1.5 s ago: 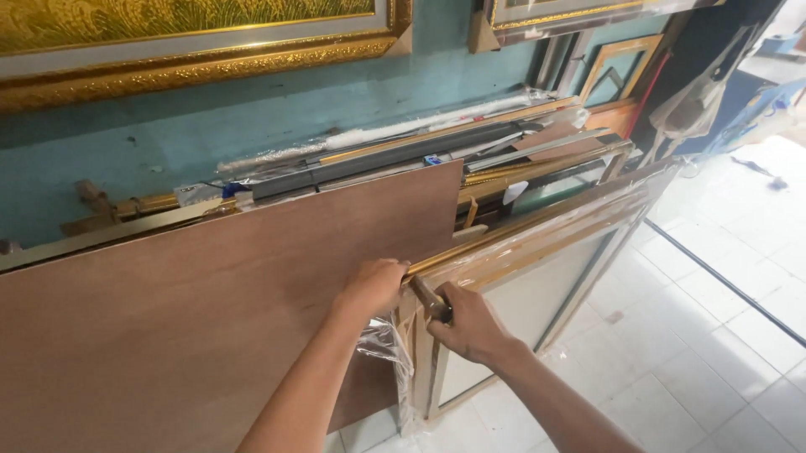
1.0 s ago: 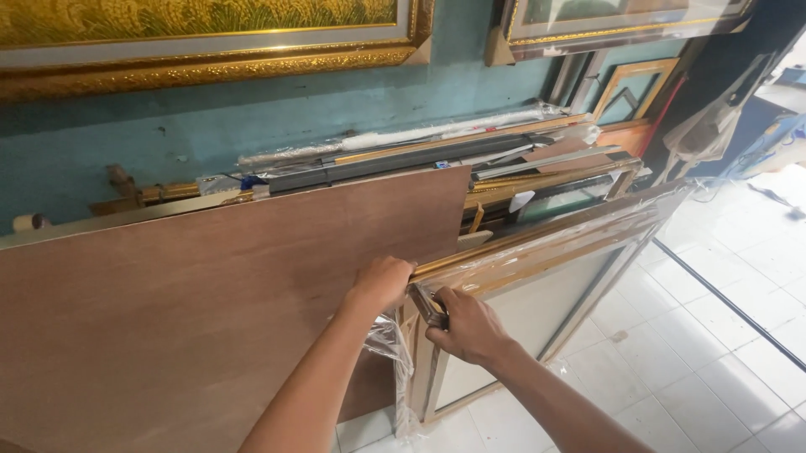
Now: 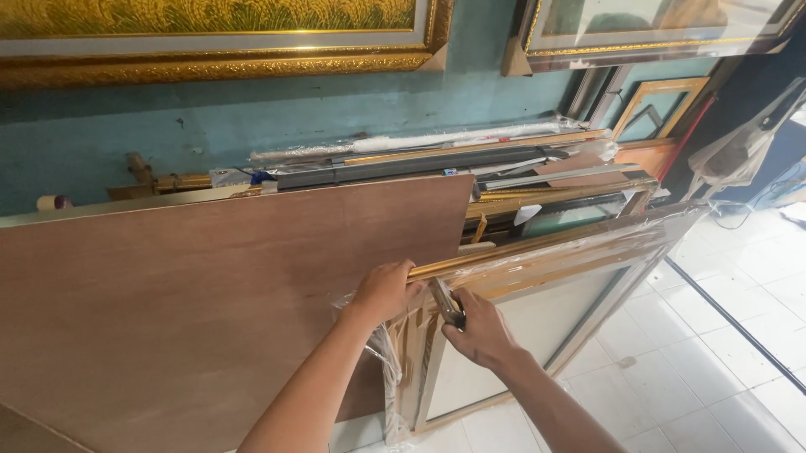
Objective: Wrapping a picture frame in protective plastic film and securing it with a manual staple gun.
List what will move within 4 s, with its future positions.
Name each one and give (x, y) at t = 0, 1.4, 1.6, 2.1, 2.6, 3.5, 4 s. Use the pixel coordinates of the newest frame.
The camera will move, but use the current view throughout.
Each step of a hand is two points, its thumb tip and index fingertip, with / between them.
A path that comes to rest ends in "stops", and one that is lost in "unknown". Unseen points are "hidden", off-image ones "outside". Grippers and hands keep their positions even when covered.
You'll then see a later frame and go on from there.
metal staple gun with yellow-black handle: (446, 303) (449, 199) (434, 159) (414, 182) (405, 201) hidden hidden
gold picture frame wrapped in plastic film: (529, 330) (538, 335) (544, 312) (545, 306) (535, 316) (528, 321) (518, 332)
left hand: (421, 283)/(413, 271) (427, 287)/(414, 271) (432, 289)/(414, 286) (429, 286)/(415, 287) (430, 281)/(414, 272) (434, 299)/(419, 277) (384, 327)/(385, 321)
right hand: (445, 326)/(450, 305) (482, 193)/(454, 191) (438, 172)/(437, 181) (392, 204)/(409, 201) (414, 206)/(413, 199) (425, 273)/(437, 276) (477, 313)/(478, 313)

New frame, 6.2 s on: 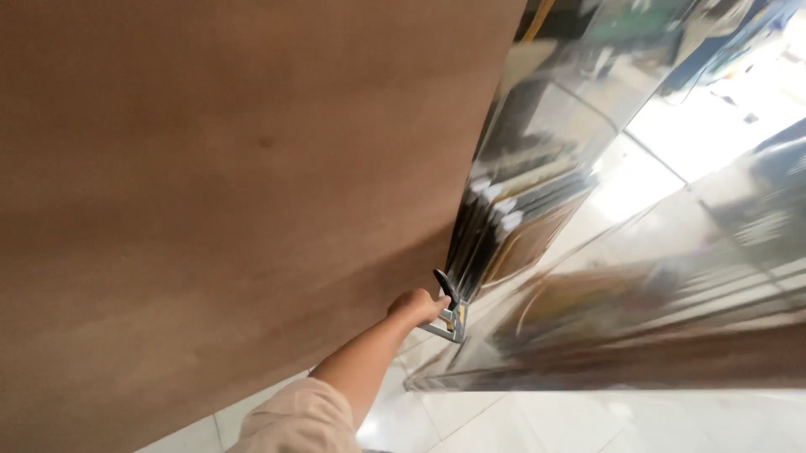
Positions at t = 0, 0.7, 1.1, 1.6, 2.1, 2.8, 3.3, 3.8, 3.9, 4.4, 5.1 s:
metal staple gun with yellow-black handle: (448, 312) outside outside outside outside outside stops
gold picture frame wrapped in plastic film: (655, 315) outside outside outside outside (751, 31) (737, 71) (775, 73) (741, 99) (723, 102) (647, 81)
left hand: (452, 300)/(425, 306) outside outside outside outside outside outside outside outside outside outside
right hand: (758, 197)/(773, 203) outside/(619, 45) outside outside outside outside outside outside (794, 18)/outside outside outside

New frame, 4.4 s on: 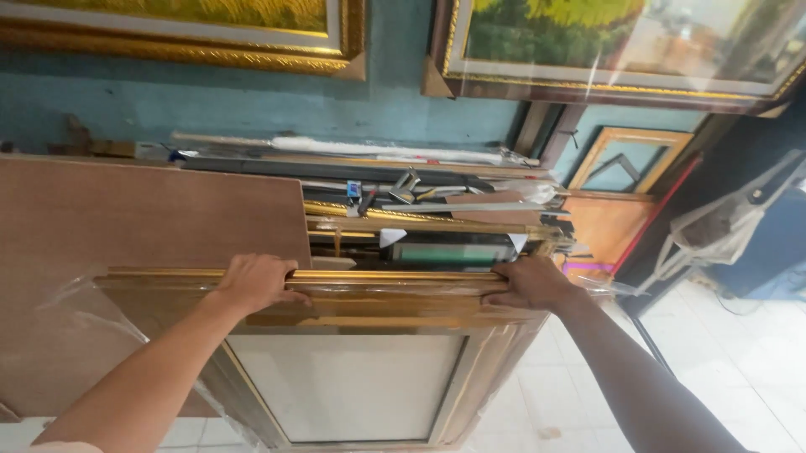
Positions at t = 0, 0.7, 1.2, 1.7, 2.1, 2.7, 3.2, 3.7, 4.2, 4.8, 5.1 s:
gold picture frame wrapped in plastic film: (343, 371) (308, 340) (320, 315) (326, 319) (318, 315) (313, 318) (313, 322) (316, 320) (311, 324) stops
left hand: (306, 301)/(288, 286) (334, 282)/(322, 253) (379, 261)/(371, 233) (381, 261)/(381, 230) (376, 253)/(375, 243) (376, 251)/(376, 249) (377, 252)/(374, 255) (382, 238)/(372, 231) (361, 272)/(359, 241) (347, 247)/(345, 251) (356, 246)/(351, 251)
right hand: (490, 302)/(496, 279) (419, 281)/(416, 250) (432, 257)/(417, 235) (403, 255)/(391, 226) (406, 249)/(396, 240) (412, 255)/(407, 255) (380, 246)/(381, 233) (374, 254)/(392, 246) (374, 249)/(363, 233) (373, 256)/(381, 248) (380, 253)/(374, 250)

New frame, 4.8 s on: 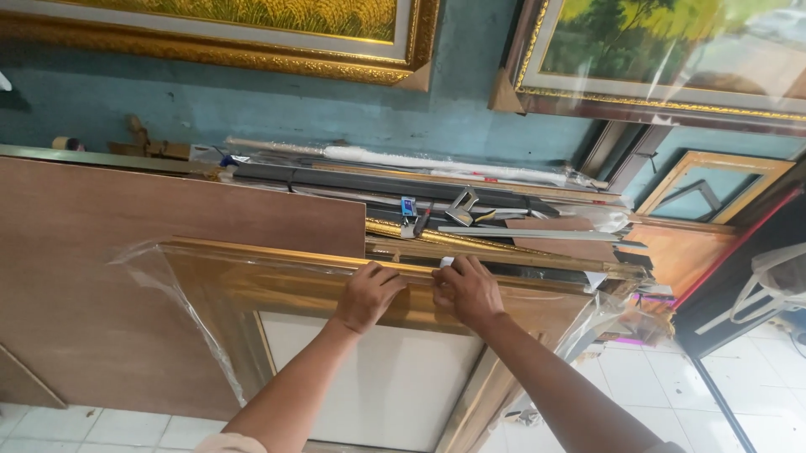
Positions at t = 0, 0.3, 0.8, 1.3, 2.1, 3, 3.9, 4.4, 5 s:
metal staple gun with yellow-black handle: (465, 208) (465, 208) (465, 208) (465, 208) (466, 205) (456, 183) (451, 307) (449, 306) (433, 301)
gold picture frame wrapped in plastic film: (365, 367) (365, 368) (366, 369) (364, 361) (381, 304) (381, 316) (348, 353) stops
left hand: (406, 281)/(404, 286) (418, 282)/(412, 287) (417, 285)/(412, 286) (439, 282)/(419, 277) (442, 277)/(424, 262) (440, 271)/(422, 263) (436, 281)/(423, 270) (432, 282)/(418, 272) (400, 267)/(389, 251)
right hand: (431, 290)/(441, 282) (443, 291)/(437, 288) (446, 287)/(447, 292) (444, 290)/(448, 296) (484, 219)/(472, 214) (442, 191)/(454, 200) (433, 329)/(463, 314) (443, 330)/(459, 312) (419, 324)/(437, 304)

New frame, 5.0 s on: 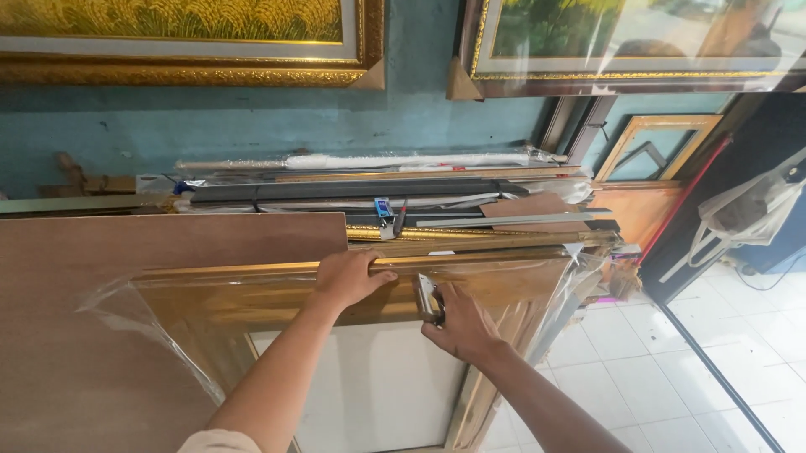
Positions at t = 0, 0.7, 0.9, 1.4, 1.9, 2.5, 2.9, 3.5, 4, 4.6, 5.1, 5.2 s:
metal staple gun with yellow-black handle: (431, 301) (419, 302) (414, 299) (404, 298) (402, 301) (399, 295) (395, 293) (391, 292) (453, 278) (508, 196) (477, 216) (474, 220)
gold picture frame wrapped in plastic film: (355, 375) (358, 375) (357, 372) (356, 370) (360, 370) (358, 369) (358, 370) (359, 374) (359, 370) (379, 338) (401, 314) (404, 317)
left hand: (394, 272)/(378, 257) (388, 278)/(385, 273) (386, 273)/(381, 277) (381, 274)/(381, 275) (379, 273)/(383, 267) (374, 272)/(370, 279) (373, 274)/(372, 281) (375, 273)/(373, 281) (387, 285)/(375, 280) (490, 244)/(450, 259) (510, 249)/(476, 267) (510, 249)/(476, 265)
right hand: (422, 325)/(434, 302) (410, 324)/(432, 305) (401, 322)/(425, 303) (392, 322)/(414, 301) (401, 327)/(411, 303) (387, 316)/(413, 294) (388, 316)/(413, 289) (393, 311)/(408, 286) (456, 309)/(462, 272) (497, 221)/(515, 199) (472, 236)/(473, 223) (467, 231)/(473, 230)

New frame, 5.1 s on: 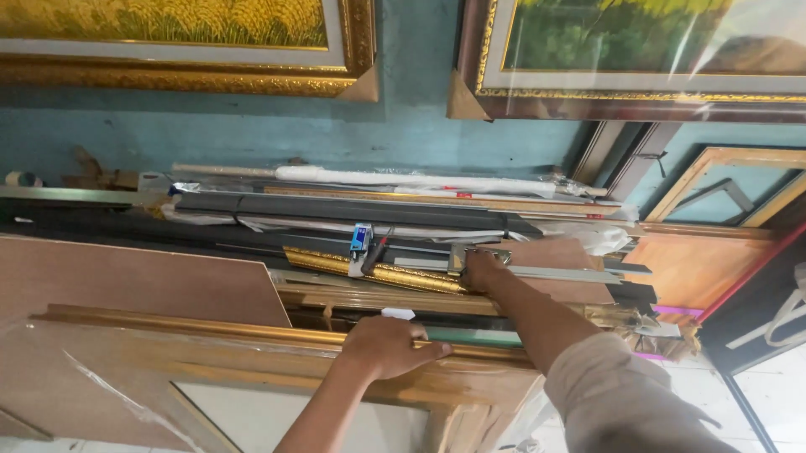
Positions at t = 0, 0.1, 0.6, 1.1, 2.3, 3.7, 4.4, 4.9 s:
gold picture frame wrapped in plastic film: (296, 409) (301, 411) (281, 416) (272, 426) outside outside outside outside
left hand: (453, 344)/(424, 346) (455, 342)/(426, 342) (451, 383)/(447, 326) (444, 372)/(451, 334) (452, 376)/(453, 380) (422, 366)/(423, 375) (421, 369)/(422, 371) (427, 367)/(415, 342)
right hand: (462, 282)/(469, 265) (457, 276)/(466, 273) (487, 377)/(483, 319) (560, 393)/(535, 380) (478, 408)/(487, 385) (447, 376)/(458, 367) (465, 376)/(464, 376) (458, 384)/(468, 381)

